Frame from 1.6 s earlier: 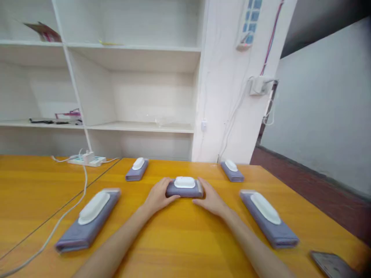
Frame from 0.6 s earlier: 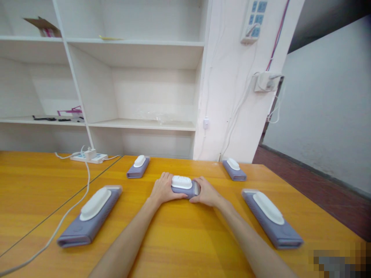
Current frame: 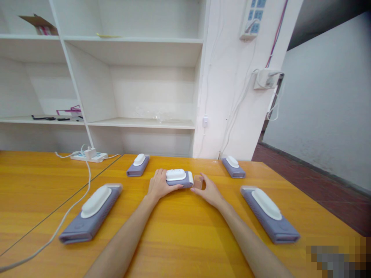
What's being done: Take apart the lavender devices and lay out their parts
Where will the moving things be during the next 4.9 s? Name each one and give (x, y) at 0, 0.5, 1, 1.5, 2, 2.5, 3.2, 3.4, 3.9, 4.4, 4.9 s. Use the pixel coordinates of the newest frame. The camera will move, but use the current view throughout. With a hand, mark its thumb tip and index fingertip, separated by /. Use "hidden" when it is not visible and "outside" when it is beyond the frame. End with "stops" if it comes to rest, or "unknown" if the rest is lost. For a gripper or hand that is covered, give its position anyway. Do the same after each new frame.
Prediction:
lavender device body: (176, 182) (174, 183) (174, 183) (175, 183) (176, 185) (177, 187) (178, 187) (178, 187) (180, 187) (180, 188) (179, 190)
clear plastic cap: (198, 182) (196, 182) (197, 182) (196, 179) (195, 180) (194, 175) (193, 172) stops
small white roller: (191, 178) (188, 179) (187, 179) (187, 180) (189, 182) (190, 183) (191, 184) (192, 184) (193, 186) (193, 187) (193, 189)
white oval brush attachment: (176, 175) (174, 175) (174, 175) (175, 176) (176, 177) (177, 178) (178, 179) (179, 179) (180, 180) stops
left hand: (181, 185)/(170, 174) (178, 183)/(167, 176) (182, 186)/(173, 168) (182, 188)/(172, 170) (182, 191)/(174, 171) (182, 191)/(174, 172) (183, 193)/(175, 173) (183, 193)/(176, 173) (184, 194)/(177, 173) (183, 196)/(177, 174) (184, 199)/(177, 175)
right hand: (193, 189)/(200, 174) (193, 187)/(199, 173) (196, 188)/(196, 174) (197, 186)/(199, 173) (198, 187)/(198, 174) (194, 192)/(195, 172) (188, 195)/(191, 173) (188, 195)/(191, 173) (189, 196)/(189, 175) (188, 196)/(189, 175) (187, 198)/(188, 178)

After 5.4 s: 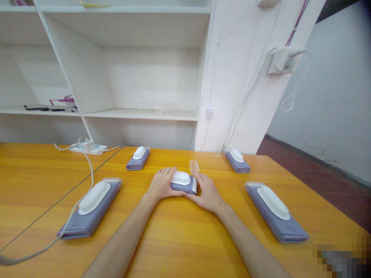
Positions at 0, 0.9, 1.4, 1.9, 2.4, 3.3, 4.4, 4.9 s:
small white roller: (194, 185) (195, 187) (194, 188) (194, 187) (196, 185) (202, 174) (195, 174) (195, 174)
left hand: (184, 194)/(178, 169) (184, 194)/(178, 172) (184, 193)/(178, 171) (184, 194)/(178, 170) (185, 193)/(177, 169) (180, 188)/(171, 166) stops
right hand: (188, 195)/(192, 171) (188, 196)/(190, 176) (186, 194)/(188, 173) (186, 194)/(187, 172) (187, 193)/(190, 172) (200, 180)/(205, 166) (193, 182)/(196, 166) (194, 183)/(196, 166)

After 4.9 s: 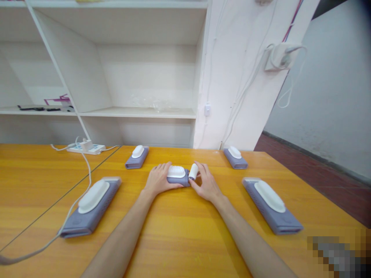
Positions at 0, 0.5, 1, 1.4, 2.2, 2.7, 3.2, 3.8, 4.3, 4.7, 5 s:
small white roller: (194, 171) (199, 168) (204, 173) (200, 178) (199, 180) (198, 179) (199, 177) (200, 175) (200, 172) stops
left hand: (181, 186)/(172, 164) (181, 186)/(172, 164) (181, 186)/(172, 164) (181, 185)/(173, 164) (181, 184)/(173, 164) (181, 185)/(173, 164) (181, 183)/(174, 166) (179, 178)/(173, 163) (185, 178)/(180, 168) (186, 174)/(176, 170) (185, 175)/(178, 171)
right hand: (192, 180)/(195, 163) (197, 176)/(202, 159) (201, 177)/(200, 165) (202, 181)/(195, 171) (197, 180)/(195, 173) (198, 183)/(196, 168) (199, 183)/(198, 165) (200, 180)/(201, 164) (194, 184)/(194, 167) (189, 188)/(190, 168) (181, 191)/(186, 168)

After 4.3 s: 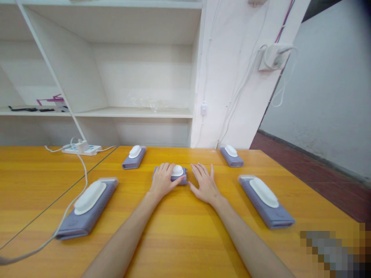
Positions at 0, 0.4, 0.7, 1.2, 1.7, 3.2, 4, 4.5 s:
left hand: (182, 177)/(177, 167) (183, 172)/(173, 169) (182, 174)/(175, 170) (184, 174)/(172, 169) (184, 172)/(175, 169) stops
right hand: (191, 183)/(191, 166) (186, 187)/(187, 167) (179, 190)/(183, 167) (179, 189)/(184, 164) (179, 187)/(184, 163) stops

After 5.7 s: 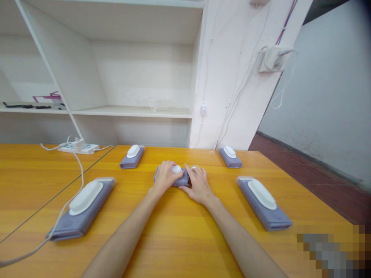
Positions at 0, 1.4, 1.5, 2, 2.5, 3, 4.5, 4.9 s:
lavender device body: (173, 179) (176, 177) (176, 176) (176, 175) (176, 175) (176, 175) (177, 175) (174, 167)
white oval brush attachment: (176, 169) (194, 165) (203, 162) (206, 170) (205, 170) (204, 168) (208, 171) (208, 171)
left hand: (182, 170)/(177, 167) (179, 176)/(175, 169) stops
right hand: (181, 187)/(185, 166) (198, 172)/(197, 163) (205, 168)/(207, 160) (208, 173)/(208, 167) (203, 171)/(204, 166) (196, 175)/(197, 167) (188, 181)/(188, 172) (187, 180)/(189, 165)

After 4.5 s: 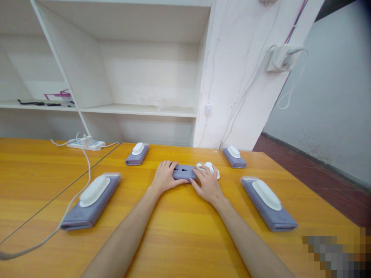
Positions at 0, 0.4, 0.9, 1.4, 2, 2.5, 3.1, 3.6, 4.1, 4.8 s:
lavender device body: (181, 173) (178, 165) (185, 167) (184, 166) (186, 166) (186, 166) (185, 166) (184, 166) (181, 171) (181, 171)
left hand: (186, 181)/(179, 164) (184, 169)/(174, 160) (185, 163)/(186, 164) (187, 166)/(181, 162) (188, 167)/(182, 164) (186, 168)/(183, 164) (186, 168)/(184, 164) (184, 166)/(180, 161) (178, 163)/(173, 163) (177, 162)/(174, 162)
right hand: (192, 179)/(192, 170) (191, 178)/(193, 163) (184, 185)/(189, 165) (189, 182)/(191, 163) (189, 180)/(190, 167) (188, 179)/(189, 168) (190, 179)/(189, 168) (188, 177)/(187, 170) (188, 182)/(186, 174) (186, 181)/(184, 175)

